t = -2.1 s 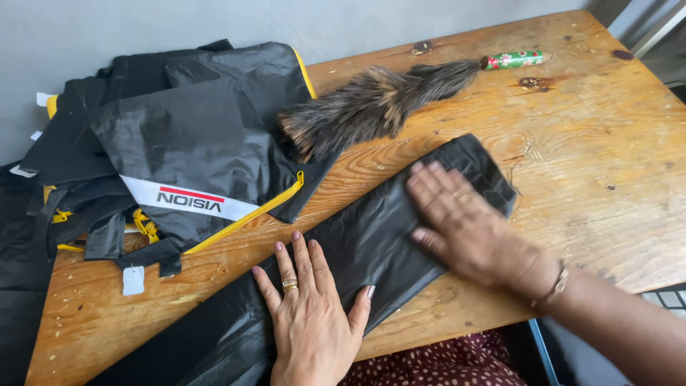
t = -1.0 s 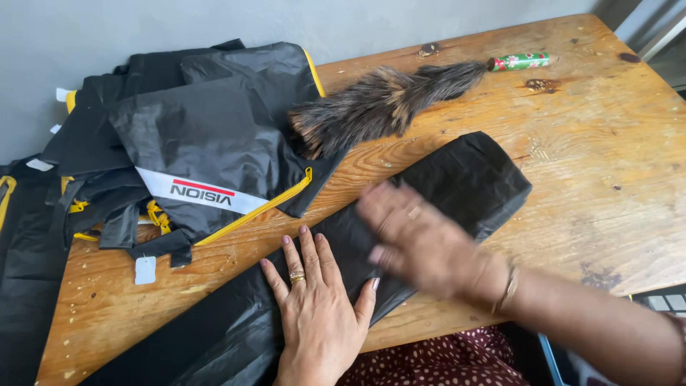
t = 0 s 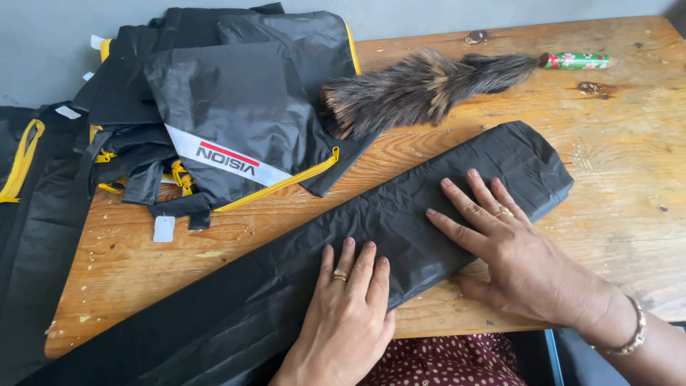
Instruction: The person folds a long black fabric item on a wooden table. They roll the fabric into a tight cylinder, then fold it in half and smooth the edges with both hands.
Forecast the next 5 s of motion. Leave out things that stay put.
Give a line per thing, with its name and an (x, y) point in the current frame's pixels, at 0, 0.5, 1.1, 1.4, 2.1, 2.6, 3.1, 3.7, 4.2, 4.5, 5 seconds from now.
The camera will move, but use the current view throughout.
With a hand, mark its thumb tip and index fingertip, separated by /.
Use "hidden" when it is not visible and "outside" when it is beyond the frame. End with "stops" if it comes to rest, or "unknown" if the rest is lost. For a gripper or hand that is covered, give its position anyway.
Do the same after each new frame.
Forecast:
long black folded fabric: (316, 263) (314, 271) (350, 296) (361, 322) (389, 279) (383, 278) (382, 286) (384, 282) (381, 275) (390, 280) (488, 280)
left hand: (393, 311)/(385, 260) (374, 293)/(383, 266) (304, 340)/(291, 271) (330, 315)/(301, 325) (357, 249)/(364, 254) (352, 247)/(358, 247) (359, 239)/(357, 245) (346, 249)/(357, 245) (366, 245)/(358, 247) (365, 242)/(361, 251) (405, 265)/(385, 238)
right hand: (471, 283)/(429, 213) (445, 257)/(419, 233) (528, 261)/(562, 256) (510, 239)/(522, 231) (461, 237)/(459, 181) (397, 323)/(387, 252) (407, 308)/(404, 229) (423, 275)/(432, 201) (496, 204)/(507, 156) (407, 243)/(402, 207) (510, 213)/(533, 207)

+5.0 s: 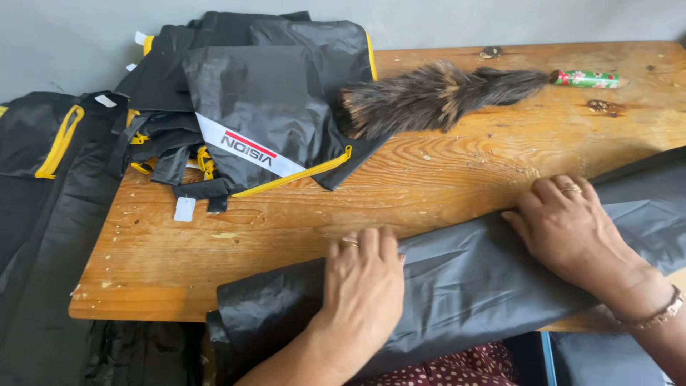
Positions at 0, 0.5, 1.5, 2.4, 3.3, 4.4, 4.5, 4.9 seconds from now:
long black folded fabric: (482, 277) (512, 267) (520, 251) (458, 231) (437, 230) (431, 246) (433, 243) (439, 232)
left hand: (404, 257)/(386, 230) (402, 305)/(363, 269) (337, 272)/(300, 189) (320, 286)/(275, 195) (316, 316)/(282, 198) (298, 293)/(296, 290) (306, 273)/(296, 265) (301, 229)/(291, 225)
right hand: (507, 217)/(530, 212) (411, 266)/(437, 250) (460, 246)/(479, 220) (432, 309)/(438, 226) (423, 278)/(404, 265) (425, 219)/(436, 204) (427, 217)/(437, 202) (412, 224)/(426, 204)

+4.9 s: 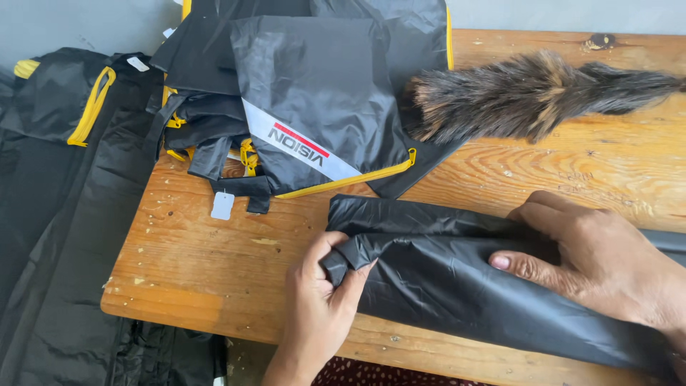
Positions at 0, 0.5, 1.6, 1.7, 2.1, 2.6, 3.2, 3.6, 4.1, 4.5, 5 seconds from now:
long black folded fabric: (547, 289) (574, 287) (590, 299) (595, 303) (598, 299) (590, 303) (599, 305) (592, 299) (600, 308) stops
left hand: (368, 260)/(355, 252) (376, 234)/(326, 209) (613, 354)/(520, 235) (583, 340)/(497, 231) (460, 258)/(403, 201) (571, 332)/(498, 231) (500, 285)/(444, 205) (573, 328)/(501, 225) (467, 275)/(440, 212) (456, 265)/(440, 208) (459, 269)/(442, 211)
right hand: (499, 264)/(514, 236) (484, 238)/(527, 238) (488, 227)/(497, 219) (481, 218)/(503, 220) (480, 218)/(510, 221) (482, 225)/(502, 230) (480, 226)/(499, 228) (486, 228)/(504, 229) (488, 241)/(509, 187) (440, 352)/(456, 255) (542, 300)/(597, 221)

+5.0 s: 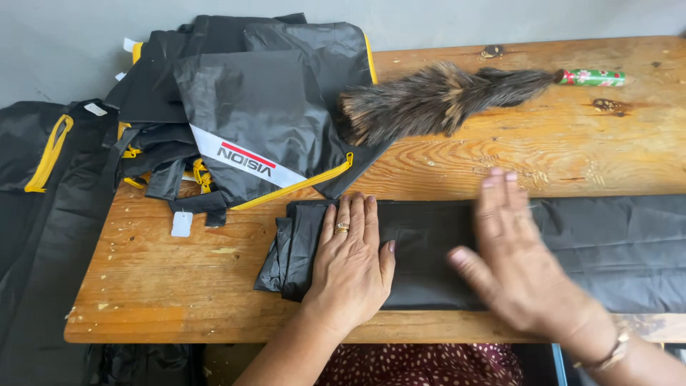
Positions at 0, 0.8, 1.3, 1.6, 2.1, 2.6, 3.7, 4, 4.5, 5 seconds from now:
long black folded fabric: (498, 255) (491, 243) (488, 239) (487, 245) (480, 236) (475, 236) (478, 238) stops
left hand: (391, 245)/(371, 197) (395, 245)/(368, 195) (391, 246)/(366, 197) (392, 247)/(367, 197) (400, 246)/(380, 199) (429, 283)/(397, 219) (414, 263)/(374, 206) (381, 246)/(336, 201) (441, 256)/(391, 199) (372, 240)/(319, 198)
right hand: (456, 256)/(482, 184) (481, 237)/(498, 178) (393, 280)/(398, 207) (472, 239)/(486, 180) (418, 272)/(426, 199) (424, 271)/(430, 201) stops

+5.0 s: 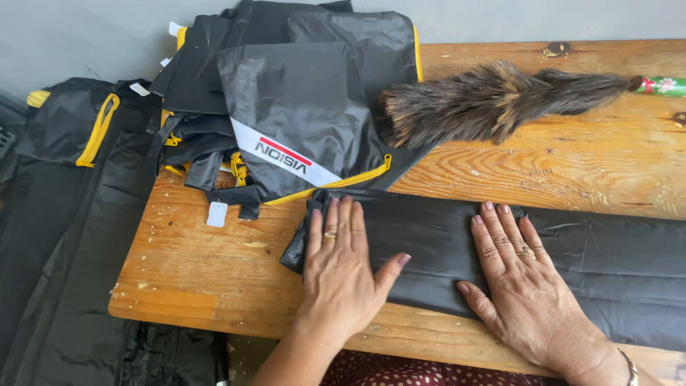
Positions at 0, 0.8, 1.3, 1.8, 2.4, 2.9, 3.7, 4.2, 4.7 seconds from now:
long black folded fabric: (525, 268) (526, 269) (525, 265) (528, 259) (532, 261) (527, 261) (531, 244) (518, 275) (480, 272)
left hand: (407, 253)/(354, 202) (430, 255)/(374, 202) (424, 256)/(390, 203) (478, 299)/(448, 230) (404, 276)/(391, 221) (468, 288)/(439, 223) (440, 262)/(414, 209) (476, 303)/(444, 233) (446, 334)/(416, 240)
right hand: (461, 287)/(475, 220) (470, 293)/(479, 226) (450, 304)/(454, 223) (469, 278)/(478, 212) (472, 279)/(479, 213) (471, 283)/(480, 216) (509, 259)/(528, 194) (487, 236)/(493, 214) (430, 313)/(441, 247)

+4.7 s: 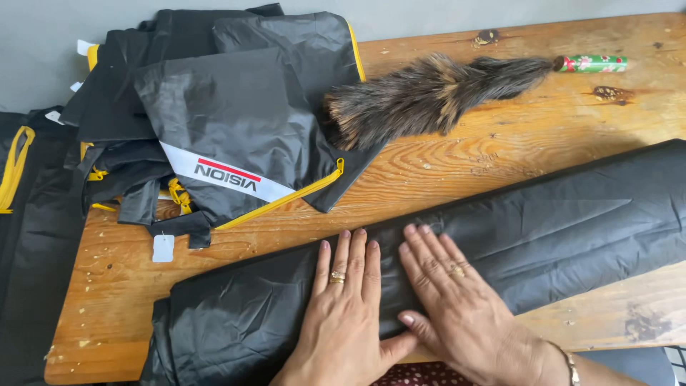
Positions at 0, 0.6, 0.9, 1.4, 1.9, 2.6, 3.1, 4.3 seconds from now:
long black folded fabric: (439, 268) (434, 271) (435, 273) (434, 272) (415, 286) (380, 283) (364, 287) (356, 292)
left hand: (416, 334)/(374, 245) (455, 282)/(426, 224) (436, 267)/(420, 217) (432, 261)/(420, 216) (390, 280)/(380, 230) (428, 282)/(425, 226) (421, 277)/(401, 226) (449, 284)/(447, 225)
right hand: (398, 317)/(400, 249) (444, 278)/(464, 215) (455, 287)/(449, 229) (520, 251)/(542, 194) (463, 283)/(480, 220) (490, 280)/(500, 221) (445, 294)/(450, 233) (447, 293)/(442, 238)

